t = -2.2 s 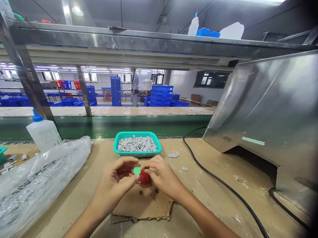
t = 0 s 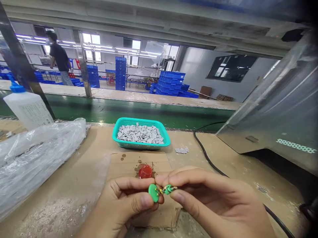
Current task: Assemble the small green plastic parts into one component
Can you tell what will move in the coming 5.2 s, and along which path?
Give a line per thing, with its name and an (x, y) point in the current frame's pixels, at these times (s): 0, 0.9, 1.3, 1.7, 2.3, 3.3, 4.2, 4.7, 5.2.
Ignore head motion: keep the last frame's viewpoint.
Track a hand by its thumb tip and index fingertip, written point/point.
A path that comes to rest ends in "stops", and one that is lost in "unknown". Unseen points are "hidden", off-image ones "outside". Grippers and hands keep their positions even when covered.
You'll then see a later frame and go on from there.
small green plastic figurine: (168, 190) (166, 191) (165, 191) (164, 191) (162, 191) (165, 197) (165, 191) stops
right hand: (168, 190)/(166, 184) (169, 192)/(164, 185) (167, 191)/(162, 185) (166, 191)/(163, 185) (166, 192)/(162, 189) (170, 198)/(169, 202) (166, 190)/(160, 187) (165, 188)/(157, 179) (164, 187)/(159, 184)

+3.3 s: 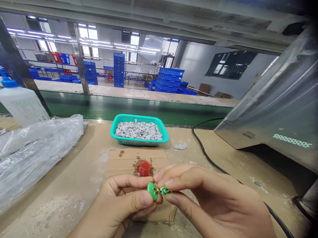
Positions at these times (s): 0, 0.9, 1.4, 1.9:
small green plastic figurine: (163, 191) (163, 185) stops
left hand: (160, 191)/(150, 180) (158, 186)/(152, 175) stops
right hand: (168, 192)/(167, 195) (164, 184)/(159, 181) (164, 182)/(156, 173) (163, 181)/(157, 178)

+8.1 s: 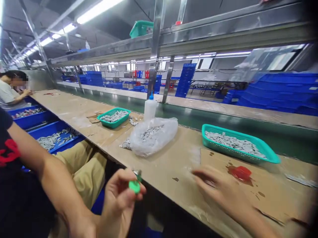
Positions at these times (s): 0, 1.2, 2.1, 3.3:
round green plastic base: (134, 187) (191, 193) (277, 213) hidden
small green plastic figurine: (138, 177) (202, 181) (294, 221) (202, 144)
left hand: (142, 183)/(137, 177) (131, 158)/(126, 174) (299, 226)/(268, 202) (206, 149)/(199, 143)

